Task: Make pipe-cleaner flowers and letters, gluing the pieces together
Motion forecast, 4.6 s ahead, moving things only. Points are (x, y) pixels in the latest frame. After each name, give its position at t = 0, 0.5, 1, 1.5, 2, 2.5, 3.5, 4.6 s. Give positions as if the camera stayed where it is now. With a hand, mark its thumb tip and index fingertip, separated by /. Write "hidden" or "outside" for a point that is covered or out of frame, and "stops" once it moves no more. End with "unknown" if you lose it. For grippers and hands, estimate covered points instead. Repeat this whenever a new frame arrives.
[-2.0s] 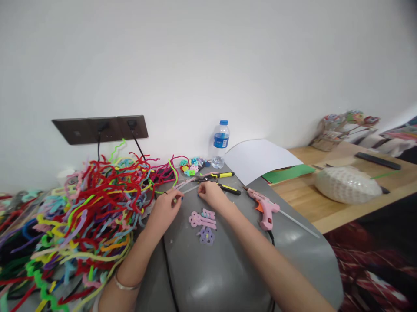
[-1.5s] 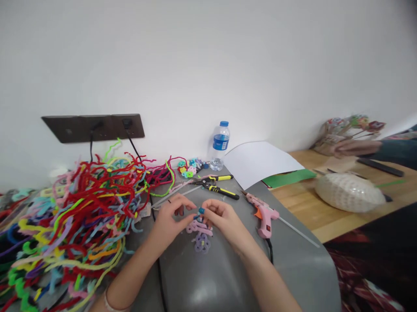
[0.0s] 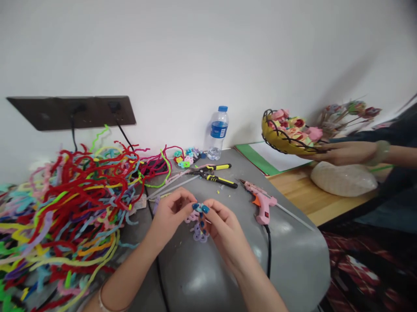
small light-blue pipe-cleaner piece: (197, 207) (200, 203) (201, 207) (203, 211) (202, 210) (202, 211) (204, 214) (209, 220)
left hand: (198, 201)/(194, 205) (195, 203)/(198, 204) (198, 206)/(201, 204) (202, 213)/(203, 211) (199, 211)/(199, 207) (199, 212)/(200, 214) (203, 215)/(201, 215) (209, 221)/(209, 220)
right hand: (201, 204)/(201, 212) (203, 200)/(202, 207) (203, 205)/(202, 212) (204, 208)/(203, 215) (203, 208)/(203, 218) (205, 209)/(206, 221) (204, 217)/(205, 213) (212, 217)/(211, 222)

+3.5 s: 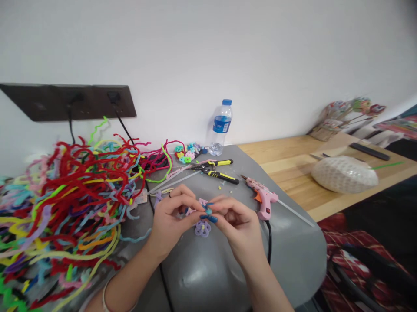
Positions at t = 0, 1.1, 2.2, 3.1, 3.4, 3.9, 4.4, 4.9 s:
small light-blue pipe-cleaner piece: (208, 211) (213, 217) (214, 223) (205, 210) (211, 213) (216, 221) (212, 215) (211, 216)
left hand: (207, 212)/(205, 211) (213, 218)/(212, 217) (217, 222)/(209, 227) (205, 209)/(201, 215) (211, 213)/(208, 218) (217, 220)/(212, 226) (213, 216)/(209, 217) (208, 217)/(207, 219)
right hand: (208, 213)/(209, 210) (216, 214)/(215, 219) (216, 222)/(218, 227) (211, 211)/(209, 216) (216, 211)/(214, 210) (217, 213)/(217, 221) (217, 206)/(215, 214) (215, 208)/(214, 216)

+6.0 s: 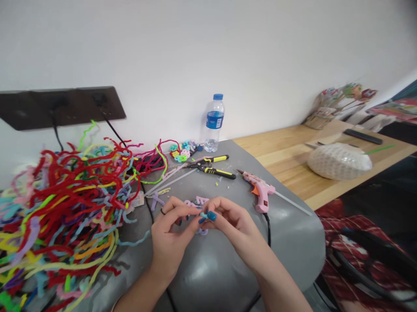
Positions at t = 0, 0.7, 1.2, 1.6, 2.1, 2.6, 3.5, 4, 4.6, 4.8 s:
small light-blue pipe-cleaner piece: (204, 216) (207, 220) (207, 219) (208, 225) (205, 213) (206, 217) (201, 207) (202, 210) stops
left hand: (198, 216)/(202, 214) (201, 221)/(205, 223) (205, 218)/(204, 218) (207, 223)/(205, 229) (206, 211)/(203, 218) (208, 213)/(204, 223) (200, 207)/(198, 213) (203, 209)/(200, 218) stops
right hand: (208, 213)/(208, 218) (209, 215)/(207, 221) (210, 215)/(210, 221) (210, 223)/(212, 229) (207, 212)/(210, 220) (208, 219)/(209, 224) (204, 208)/(202, 210) (205, 210)/(203, 212) (206, 211)/(207, 206) (207, 211)/(205, 215)

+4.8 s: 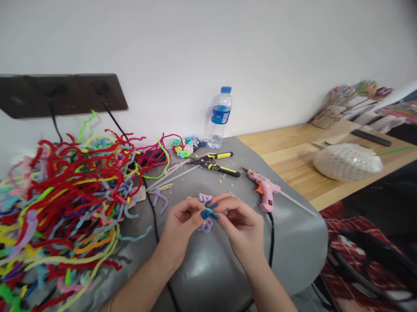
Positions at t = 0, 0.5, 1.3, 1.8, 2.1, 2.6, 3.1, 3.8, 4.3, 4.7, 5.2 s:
small light-blue pipe-cleaner piece: (209, 210) (210, 211) (211, 223) (213, 237) (213, 242) (213, 232) (213, 218) stops
left hand: (210, 210)/(207, 217) (211, 210)/(208, 217) (210, 223)/(205, 223) (213, 232)/(207, 237) (213, 237)/(208, 240) (211, 232)/(208, 233) (209, 219)/(209, 221) (210, 218)/(209, 222) (210, 220)/(210, 225) (210, 218)/(209, 222) (211, 218)/(208, 220)
right hand: (213, 209)/(212, 213) (213, 211)/(213, 215) (215, 222)/(215, 228) (216, 235)/(215, 242) (214, 240)/(215, 248) (215, 230)/(216, 234) (215, 215)/(212, 216) (214, 215)/(214, 220) (213, 216)/(217, 221) (214, 216)/(214, 217) (214, 214)/(214, 215)

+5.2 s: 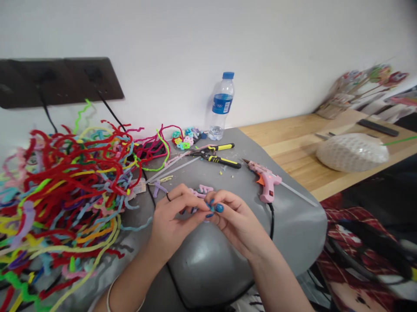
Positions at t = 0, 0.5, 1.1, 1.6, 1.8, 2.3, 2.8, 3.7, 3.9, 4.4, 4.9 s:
small light-blue pipe-cleaner piece: (212, 209) (216, 215) (213, 213) (214, 212) (213, 209) (212, 203) (210, 203) (218, 218) (218, 217) (221, 209) (218, 216)
left hand: (211, 208)/(208, 211) (216, 215)/(213, 219) (212, 211)/(207, 213) (214, 212)/(212, 207) (210, 209)/(211, 207) (203, 203)/(209, 203) (203, 203)/(205, 205) (217, 221)/(212, 218) (217, 218)/(212, 208) (209, 204)/(207, 203) (216, 216)/(212, 216)
right hand: (214, 204)/(214, 205) (216, 212)/(217, 211) (214, 210)/(214, 211) (215, 208)/(216, 210) (213, 206)/(213, 208) (213, 201)/(212, 205) (236, 183)/(233, 192) (222, 217)/(221, 221) (224, 214)/(223, 219) (224, 207)/(225, 211) (221, 214)/(218, 213)

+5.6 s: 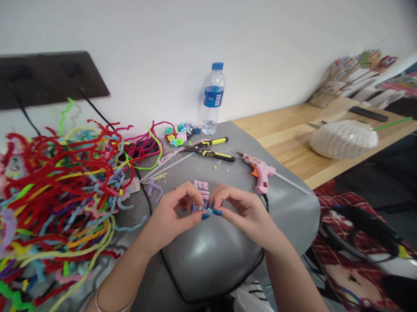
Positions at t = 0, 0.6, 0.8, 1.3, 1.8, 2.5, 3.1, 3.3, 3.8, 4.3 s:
small light-blue pipe-cleaner piece: (210, 211) (210, 191) (211, 193) (210, 193) (211, 192) (216, 186) stops
pink hot glue gun: (261, 170) (261, 170) (261, 170) (261, 170) (261, 170) (262, 169) (278, 171) (282, 176) (250, 197) (249, 202)
left hand: (207, 212)/(203, 208) (177, 193)/(182, 190) (176, 195)/(181, 189) (176, 194)/(179, 188) (177, 194)/(179, 189) (177, 194)/(180, 192) (168, 189)/(172, 188) (164, 189)/(166, 188) (163, 202)/(167, 200) (171, 212)/(177, 209)
right hand: (214, 208)/(214, 211) (214, 190)/(212, 192) (213, 190)/(211, 193) (212, 192)/(211, 193) (215, 189)/(212, 192) (262, 175)/(269, 182) (274, 186)/(272, 187) (272, 190)/(267, 192) (253, 209)/(242, 223) (248, 215)/(241, 233)

